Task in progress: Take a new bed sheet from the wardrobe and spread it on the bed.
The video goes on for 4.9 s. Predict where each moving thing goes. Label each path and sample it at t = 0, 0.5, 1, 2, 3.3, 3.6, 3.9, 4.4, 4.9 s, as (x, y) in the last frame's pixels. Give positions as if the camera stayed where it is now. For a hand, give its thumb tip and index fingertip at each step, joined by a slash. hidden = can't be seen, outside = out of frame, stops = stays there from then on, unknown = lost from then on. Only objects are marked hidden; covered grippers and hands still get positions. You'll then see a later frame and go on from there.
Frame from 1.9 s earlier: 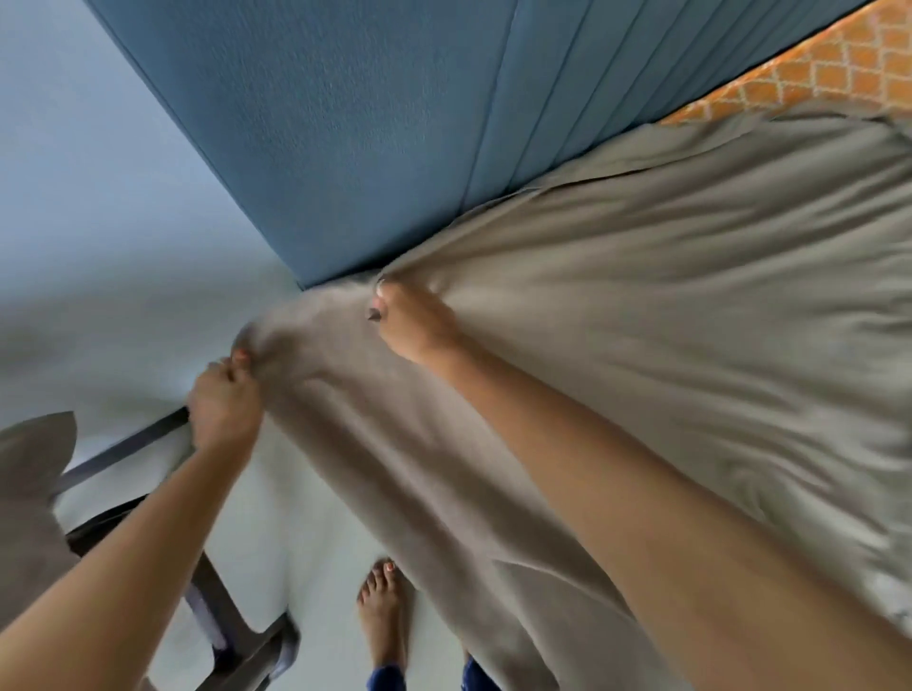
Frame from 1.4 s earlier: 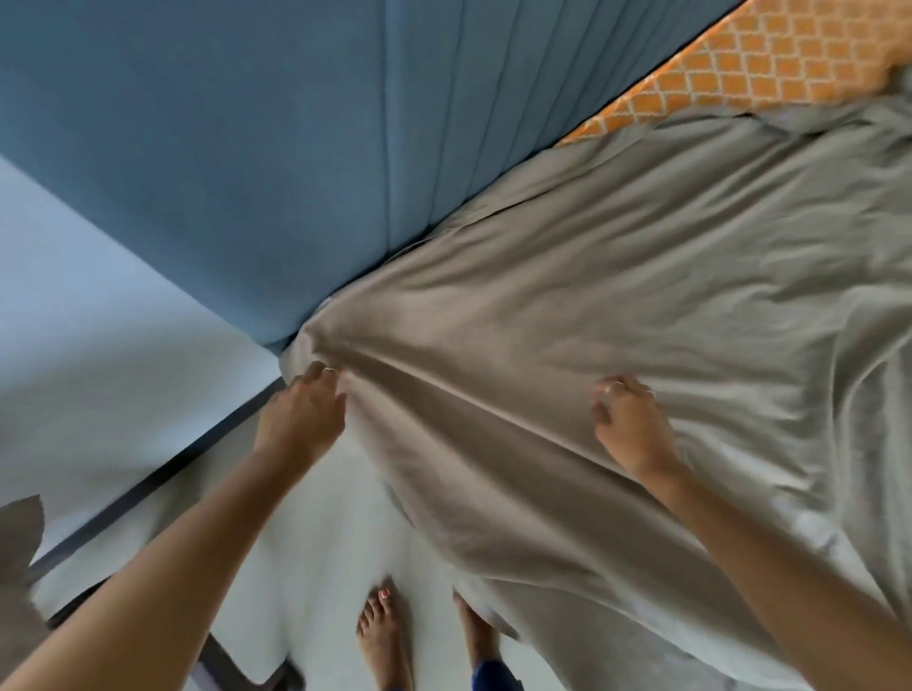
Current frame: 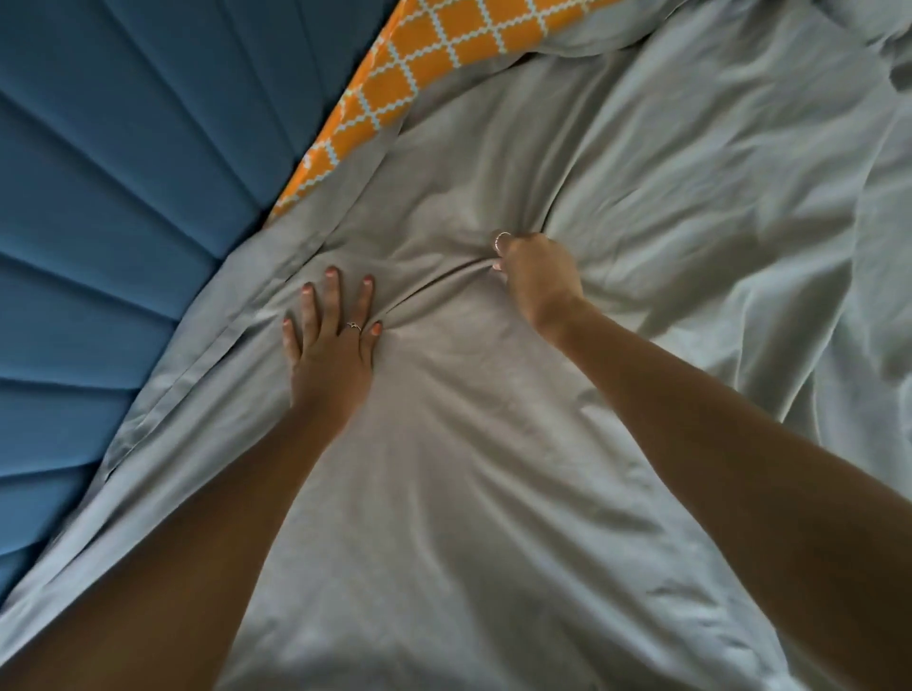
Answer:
grey-brown bed sheet: (641, 271) (659, 250) (609, 331) (824, 280) (676, 455) (712, 417) (712, 417) outside outside
left hand: (376, 324)/(363, 277) (300, 237)/(278, 240) (356, 202)/(374, 148) (423, 177)/(399, 129) (196, 621)/(154, 562) (230, 667)/(193, 593) outside outside outside
right hand: (503, 255)/(501, 247) (346, 114)/(362, 75) (661, 185)/(720, 129) (592, 131)/(623, 85) outside/(369, 632) outside outside outside outside

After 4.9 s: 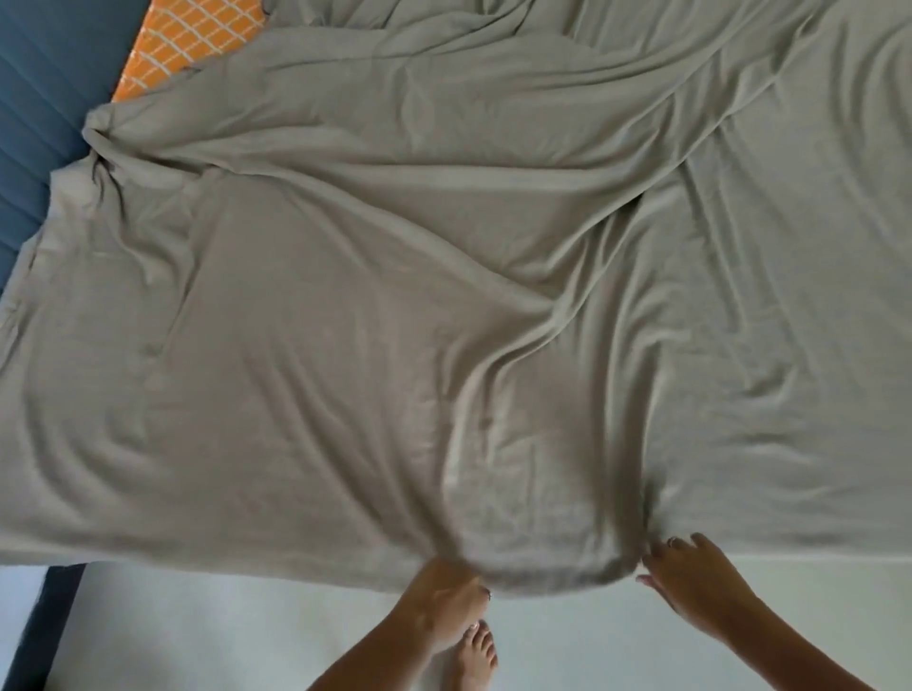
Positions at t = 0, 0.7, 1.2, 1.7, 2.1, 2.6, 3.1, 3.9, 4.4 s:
grey-brown bed sheet: (513, 242) (600, 253) (781, 283) outside outside outside outside outside outside
left hand: (456, 598)/(454, 596) (635, 668)/(629, 621) outside/(896, 602) outside outside outside outside outside outside
right hand: (663, 622)/(675, 595) (859, 606)/(899, 610) outside outside outside outside outside outside outside

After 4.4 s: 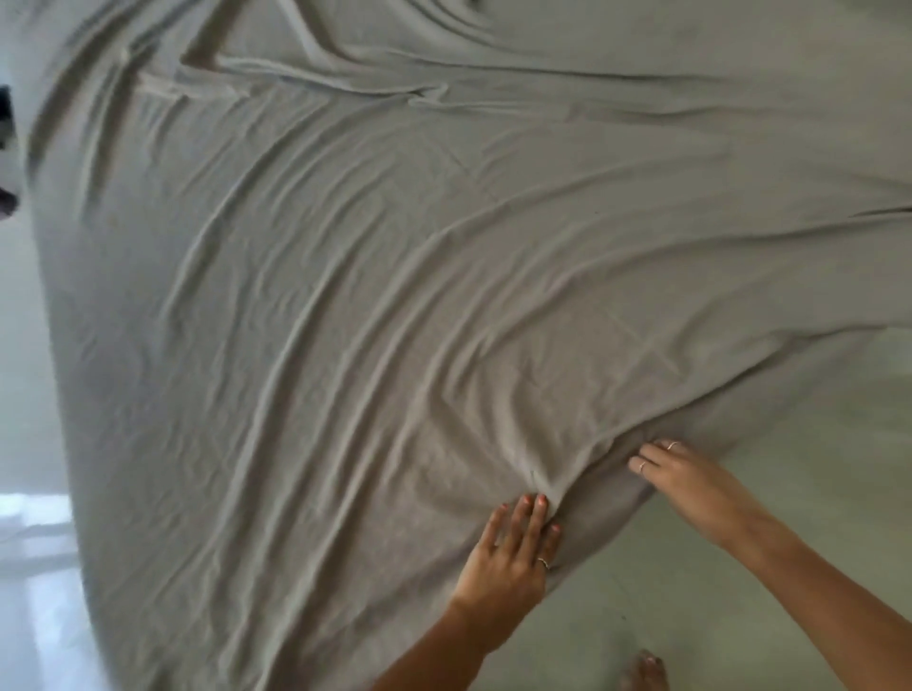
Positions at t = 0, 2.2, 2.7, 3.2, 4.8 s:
grey-brown bed sheet: (399, 242) hidden hidden hidden (841, 19)

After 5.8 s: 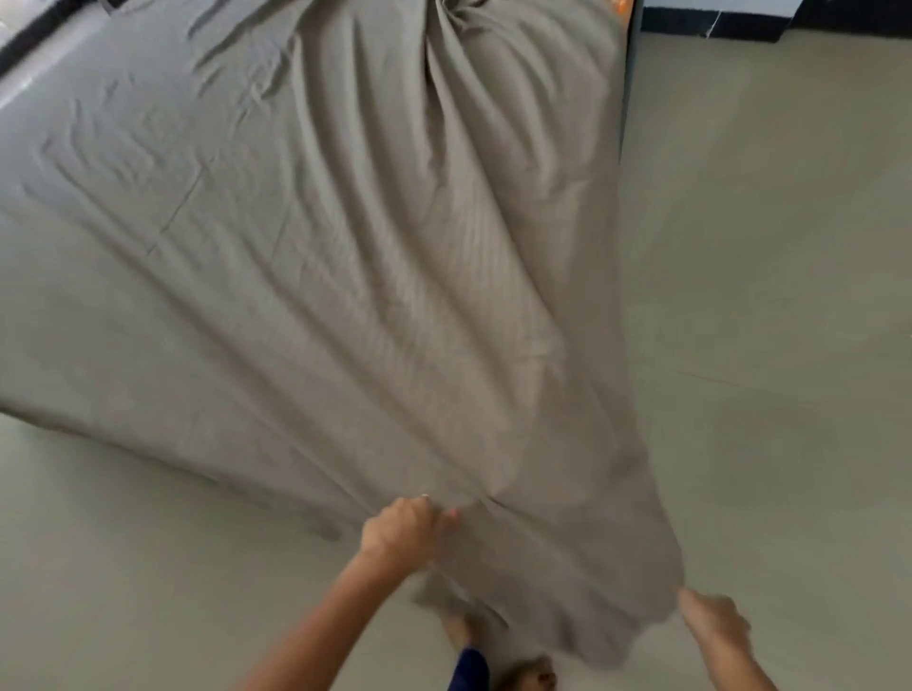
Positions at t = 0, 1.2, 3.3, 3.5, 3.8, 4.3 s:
grey-brown bed sheet: (356, 242) (406, 185) (386, 159) (386, 140) (391, 127) (383, 86)
left hand: (452, 503)/(425, 514) (458, 486)/(455, 517) unknown
right hand: (674, 584)/(702, 606) (640, 289)/(650, 302) (541, 339)/(553, 339) (596, 166)/(602, 178) (607, 120)/(623, 146) (631, 107)/(632, 127)

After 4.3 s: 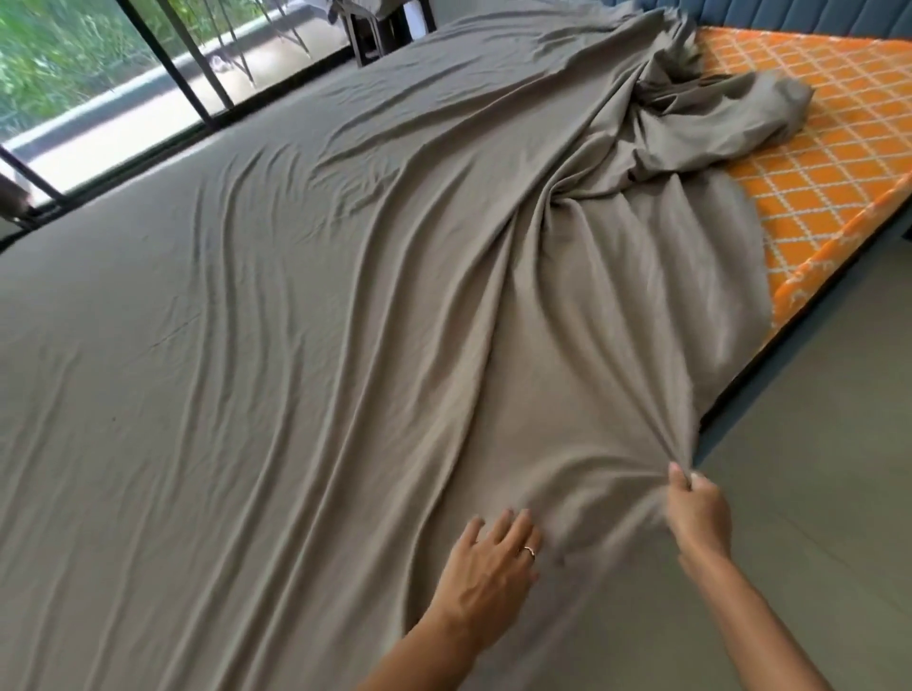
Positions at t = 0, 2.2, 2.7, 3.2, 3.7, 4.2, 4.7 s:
grey-brown bed sheet: (342, 313) (513, 244) (519, 222) (519, 222) (534, 176) (603, 133) (744, 61)
left hand: (536, 597)/(530, 562) (747, 318)/(702, 293) (825, 268)/(761, 259) (798, 175)/(770, 149) (764, 97)/(764, 100) outside outside
right hand: (680, 474)/(676, 496) outside outside (853, 134)/(902, 135) (830, 69)/(802, 72) unknown

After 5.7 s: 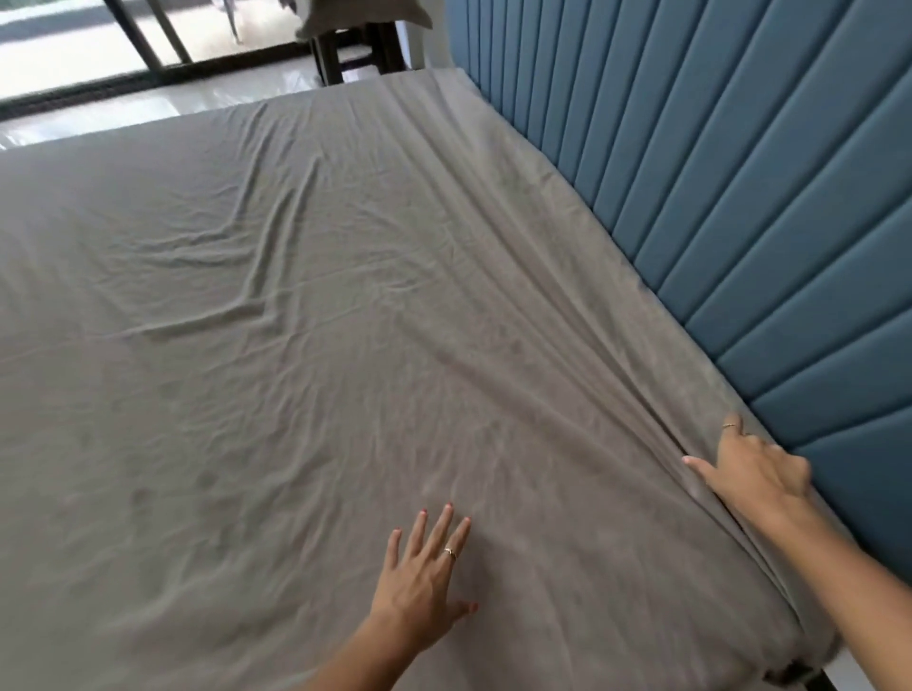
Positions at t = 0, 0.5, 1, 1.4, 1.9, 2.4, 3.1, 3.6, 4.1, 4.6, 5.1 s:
grey-brown bed sheet: (328, 370) (341, 367) (324, 413) (343, 473) (339, 530) (376, 513) (352, 516) (347, 531) (272, 559) (136, 539) (55, 580)
left hand: (477, 595)/(465, 506) (582, 686)/(537, 530) outside/(558, 609) outside outside outside outside outside outside outside outside
right hand: (681, 446)/(740, 412) (736, 420)/(732, 436) (750, 497)/(745, 465) (839, 657)/(775, 591) outside/(832, 652) (868, 671)/(845, 653) (850, 651)/(866, 677) (842, 586)/(831, 581) (811, 673)/(784, 627) outside outside

